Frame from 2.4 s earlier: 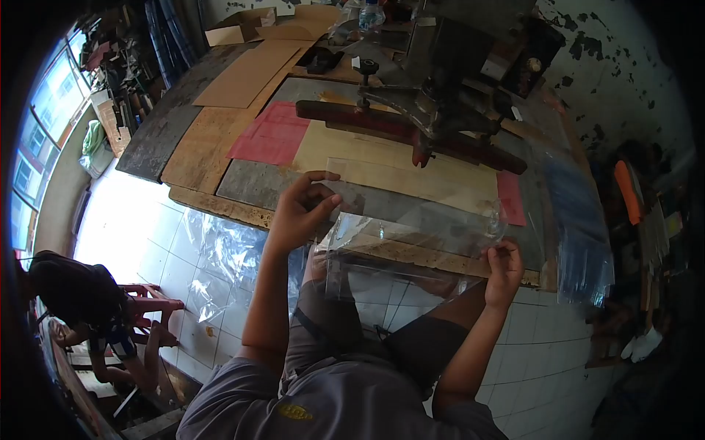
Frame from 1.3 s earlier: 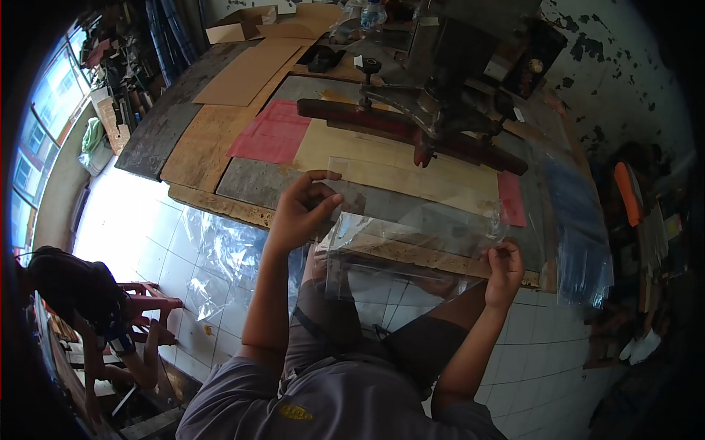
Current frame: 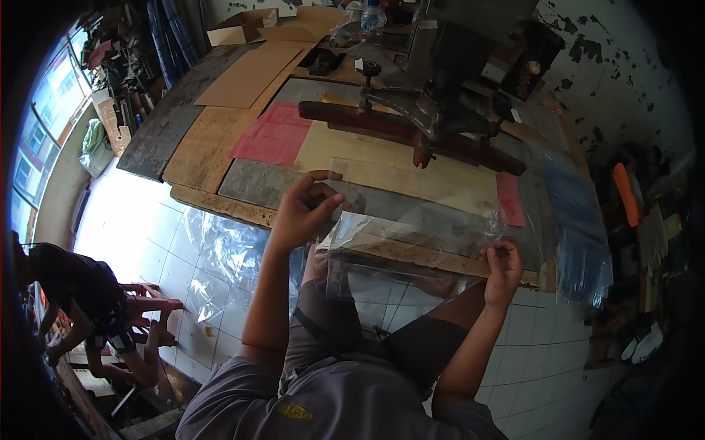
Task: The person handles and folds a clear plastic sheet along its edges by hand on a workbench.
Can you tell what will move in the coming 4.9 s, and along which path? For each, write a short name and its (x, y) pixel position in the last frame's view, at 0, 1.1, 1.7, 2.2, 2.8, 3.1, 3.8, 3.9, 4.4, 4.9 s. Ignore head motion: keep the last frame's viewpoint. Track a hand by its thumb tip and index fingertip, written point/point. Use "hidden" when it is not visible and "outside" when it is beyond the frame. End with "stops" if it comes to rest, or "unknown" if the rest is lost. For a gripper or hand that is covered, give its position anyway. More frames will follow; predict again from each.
clear plastic sheet: (410, 238) (417, 278) (402, 287) (393, 285) (381, 281) (375, 279) (376, 287) (372, 284) (379, 293) (389, 304)
left hand: (339, 198)/(336, 178) (418, 330)/(429, 310) (406, 344)/(406, 294) (380, 285)/(422, 288) (379, 315)/(398, 253) (375, 315)/(394, 253) (392, 327)/(400, 262) (387, 326)/(400, 266) (397, 305)/(399, 297) (421, 310)/(423, 302)
right hand: (493, 248)/(494, 244) (476, 278)/(480, 272) (464, 298)/(470, 298) (456, 305)/(463, 305) (444, 307)/(446, 302) (436, 311)/(438, 307) (422, 314)/(432, 287) (423, 312)/(429, 290) (437, 309)/(441, 291) (453, 315)/(466, 293)

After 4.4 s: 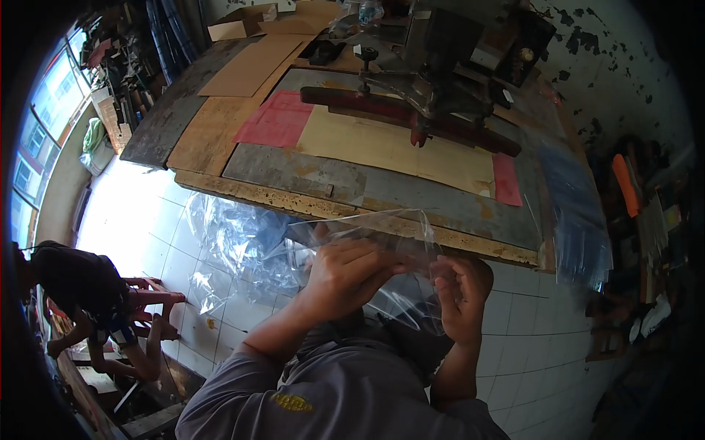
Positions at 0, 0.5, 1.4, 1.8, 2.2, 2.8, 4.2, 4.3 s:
clear plastic sheet: (380, 262) (390, 270) (403, 296) (393, 293) (396, 284) (411, 262) (401, 238) (402, 240)
left hand: (398, 272)/(399, 262) (421, 275)/(422, 263) (428, 281)/(428, 269) (422, 277)/(417, 266) (410, 268)/(406, 250) (405, 233)/(386, 230) (352, 165)/(350, 168) (350, 165)/(350, 167)
right hand: (437, 280)/(441, 261) (453, 283)/(465, 259) (434, 288)/(447, 268) (424, 275)/(438, 263) (445, 253)/(454, 251) (504, 227)/(500, 224) (488, 192)/(483, 188) (487, 193)/(482, 189)

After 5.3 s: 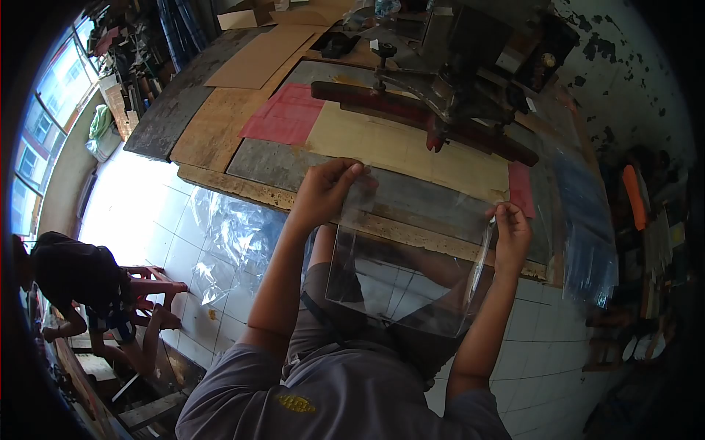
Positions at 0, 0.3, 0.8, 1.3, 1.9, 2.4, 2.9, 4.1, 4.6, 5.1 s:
right hand: (500, 206)/(497, 206) (500, 206)/(498, 206) (499, 206)/(497, 205) (499, 207)/(497, 204) (496, 218)/(495, 200) (490, 224)/(498, 213) (486, 236)/(499, 226) (507, 223)/(512, 222) (514, 216)/(513, 212) (513, 217)/(511, 219)

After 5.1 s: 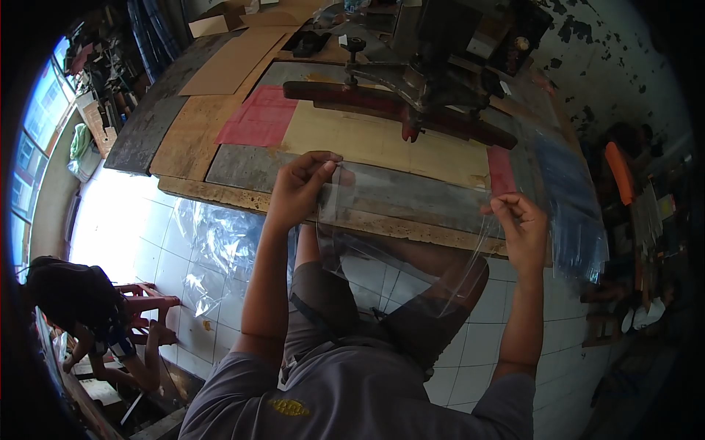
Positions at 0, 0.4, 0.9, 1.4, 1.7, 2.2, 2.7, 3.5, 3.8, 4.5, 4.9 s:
clear plastic sheet: (403, 234) (403, 232) (396, 239) (397, 238) (397, 241) (397, 238) (404, 242) (398, 200) stops
left hand: (330, 164)/(337, 160) (332, 165)/(338, 162) (331, 163)/(340, 162) (328, 161)/(334, 160) (328, 164)/(332, 163) (322, 212)/(326, 212) (317, 208)/(320, 203) (339, 123)/(334, 125) (337, 124)/(331, 122) (338, 127)/(335, 127) (339, 128)/(336, 125)
right hand: (495, 201)/(493, 203) (493, 195)/(490, 201) (482, 188)/(477, 188) (480, 189)/(475, 190) (483, 195)/(477, 196) (478, 241)/(475, 234) (494, 238)/(490, 234) (460, 151)/(465, 155) (459, 153)/(467, 154) (462, 152)/(465, 152) (465, 159)/(464, 155)

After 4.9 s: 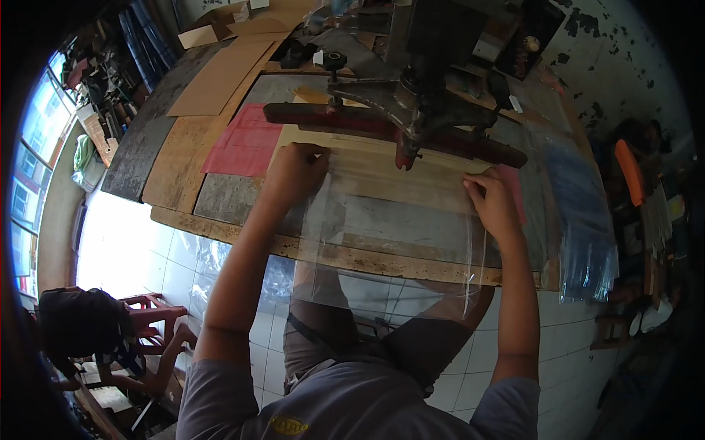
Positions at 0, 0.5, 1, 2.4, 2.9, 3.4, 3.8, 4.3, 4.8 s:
clear plastic sheet: (391, 230) (390, 267) (383, 294) (372, 314) (372, 310) (374, 311) (373, 305) (378, 290) (393, 272)
left hand: (326, 155)/(324, 150) (306, 184)/(299, 167) (255, 201)/(267, 193) (238, 215)/(248, 203) (239, 217)/(246, 205) (240, 219)/(247, 207) (238, 220)/(245, 210) (262, 217)/(273, 207) (287, 204)/(298, 198)
right hand: (468, 183)/(468, 177) (488, 215)/(484, 206) (506, 253)/(509, 238) (497, 293)/(510, 296) (509, 280)/(516, 284) (513, 277)/(519, 272) (504, 276)/(505, 261) (514, 247)/(509, 246) (518, 221)/(511, 225)

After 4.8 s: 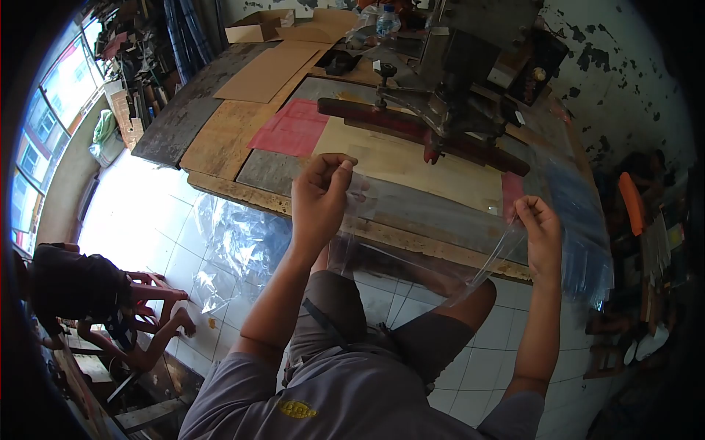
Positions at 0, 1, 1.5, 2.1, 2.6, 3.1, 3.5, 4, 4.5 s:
clear plastic sheet: (422, 231) (426, 231) (427, 231) (413, 224) (413, 220) (412, 218) (412, 216) (416, 213) (419, 210)
left hand: (348, 163)/(355, 162) (360, 166)/(367, 173) (354, 156)/(356, 165) (364, 147)/(356, 154) (367, 145)/(364, 144) (368, 143)/(364, 143) stops
right hand: (519, 202)/(515, 206) (535, 207)/(531, 211) (527, 203)/(522, 206) (480, 180)/(479, 183) (476, 177)/(480, 177) (477, 177)/(479, 176) (476, 176)/(478, 176) (483, 179)/(480, 173) (485, 179)/(483, 174)

